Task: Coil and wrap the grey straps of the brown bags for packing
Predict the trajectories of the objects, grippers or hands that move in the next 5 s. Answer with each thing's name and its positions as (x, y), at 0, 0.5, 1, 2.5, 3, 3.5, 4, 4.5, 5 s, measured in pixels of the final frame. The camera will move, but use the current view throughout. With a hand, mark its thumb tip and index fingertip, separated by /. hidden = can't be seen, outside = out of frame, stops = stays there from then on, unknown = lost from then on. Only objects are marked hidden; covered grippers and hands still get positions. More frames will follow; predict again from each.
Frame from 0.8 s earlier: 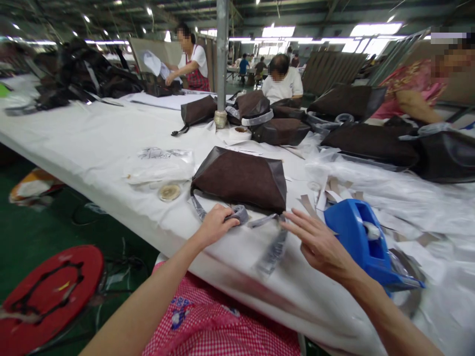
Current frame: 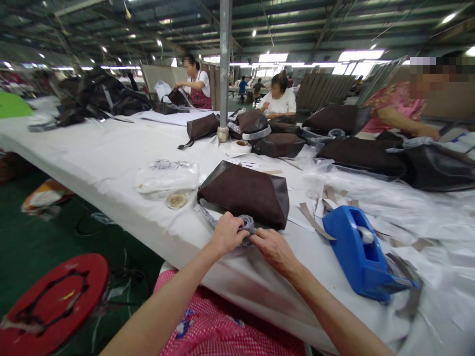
brown and white paper strip: hidden hidden hidden hidden (298, 219) (293, 239) (294, 241) (291, 240) (296, 218)
brown paper strip: (314, 222) (314, 222) (314, 222) (302, 206) (302, 223) (303, 244) (306, 246) (301, 240) (303, 211)
left hand: (247, 231)/(243, 233) (251, 233)/(249, 235) (256, 243)/(248, 238) (243, 237)/(248, 238) stops
right hand: (257, 237)/(253, 242) (256, 240)/(249, 227) (256, 240)/(249, 230) (309, 208)/(304, 209) (306, 221)/(304, 222) (298, 242)/(295, 241) (297, 239)/(294, 245) (299, 239)/(298, 244) (318, 224)/(314, 225)

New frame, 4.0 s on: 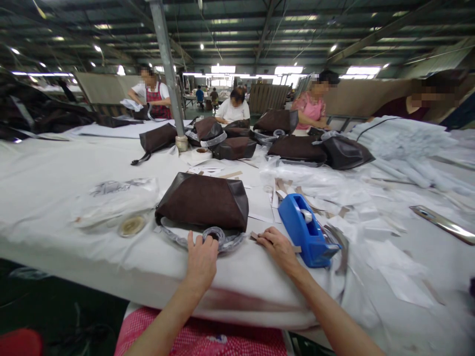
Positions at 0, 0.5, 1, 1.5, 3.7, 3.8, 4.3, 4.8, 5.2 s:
brown and white paper strip: (257, 238) (255, 238) (253, 217) (263, 236) (225, 267) (224, 269) (224, 271) stops
brown paper strip: (267, 240) (263, 235) (259, 208) (262, 212) stops
left hand: (211, 249)/(216, 250) (210, 250)/(216, 250) (210, 250)/(216, 249) (213, 249)/(216, 249) (222, 241)/(220, 247) (221, 247)/(219, 249) (223, 251)/(222, 249) stops
right hand: (259, 236)/(258, 242) (261, 235)/(261, 240) (271, 219)/(268, 220) (269, 240)/(272, 248) (220, 249)/(223, 245) (227, 253)/(228, 250) (229, 241)/(224, 234) (227, 237)/(224, 241) (234, 282)/(228, 269)

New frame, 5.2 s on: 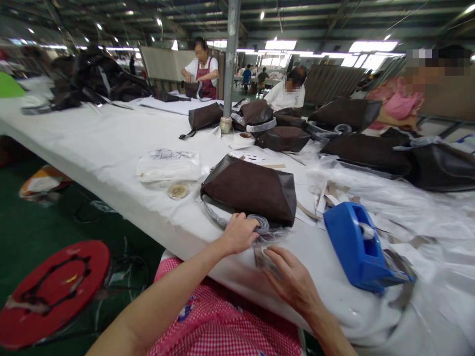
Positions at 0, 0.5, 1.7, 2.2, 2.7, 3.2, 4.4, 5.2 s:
brown and white paper strip: (259, 255) (259, 252) (261, 236) (257, 237) (256, 235) (254, 234) (259, 231) (262, 233)
piece of clear tape: hidden hidden hidden hidden hidden hidden (391, 253) (361, 265)
left hand: (258, 235)/(258, 228) (257, 234)/(258, 229) (255, 239)/(256, 241) (254, 236)/(257, 235) (255, 236)/(255, 237) (253, 236)/(255, 237) (254, 231)/(259, 231) (257, 234)/(261, 232)
right hand: (267, 265)/(263, 252) (268, 251)/(260, 250) (263, 234)/(259, 238) (265, 235)/(256, 241) (259, 232)/(263, 240) (260, 236)/(259, 239) (385, 243)/(394, 256) (355, 271)/(355, 283)

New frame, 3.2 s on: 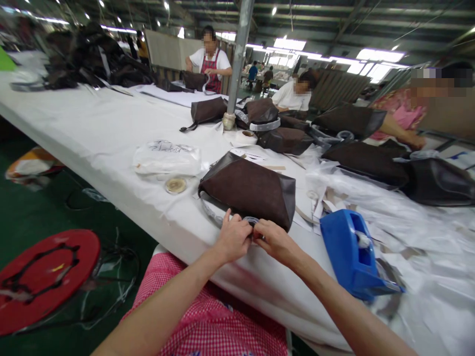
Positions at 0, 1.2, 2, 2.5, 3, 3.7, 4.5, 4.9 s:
brown bag with grey strap: (249, 192) (245, 189) (252, 187) (249, 188) (249, 188) (254, 189) (261, 188) (262, 188)
brown and white paper strip: (252, 235) (256, 232) (259, 235) (258, 236) (258, 240) (258, 235) (261, 232) (263, 231)
piece of clear tape: hidden (387, 265) (359, 276) (258, 235) (259, 237) (258, 235) (261, 232) (263, 231)
left hand: (250, 238)/(252, 238) (251, 232)/(256, 232) (254, 235)/(258, 234) (255, 237)/(256, 239) (255, 239)/(258, 237) (258, 238)/(253, 237) (261, 225)/(253, 230) (265, 226)/(256, 233)
right hand: (257, 238)/(256, 241) (381, 254)/(389, 268) (352, 281)/(351, 293) (258, 236)/(257, 247) (259, 236)/(257, 247) (257, 242)/(265, 242) (267, 238)/(262, 244) (265, 239)/(260, 246)

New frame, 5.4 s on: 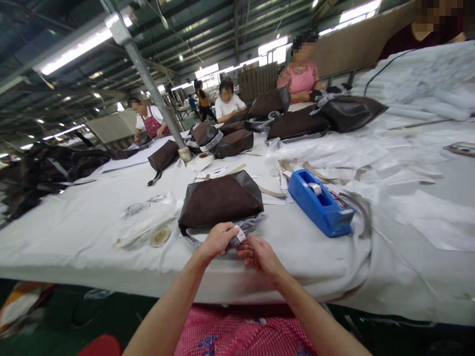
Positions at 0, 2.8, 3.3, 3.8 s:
brown bag with grey strap: hidden (129, 196) (128, 197) (148, 166)
left hand: (240, 229)/(235, 238) (172, 238)/(179, 240) unknown
right hand: (246, 235)/(241, 244) (219, 183)/(221, 185) (152, 192)/(142, 182) (172, 151)/(175, 151)

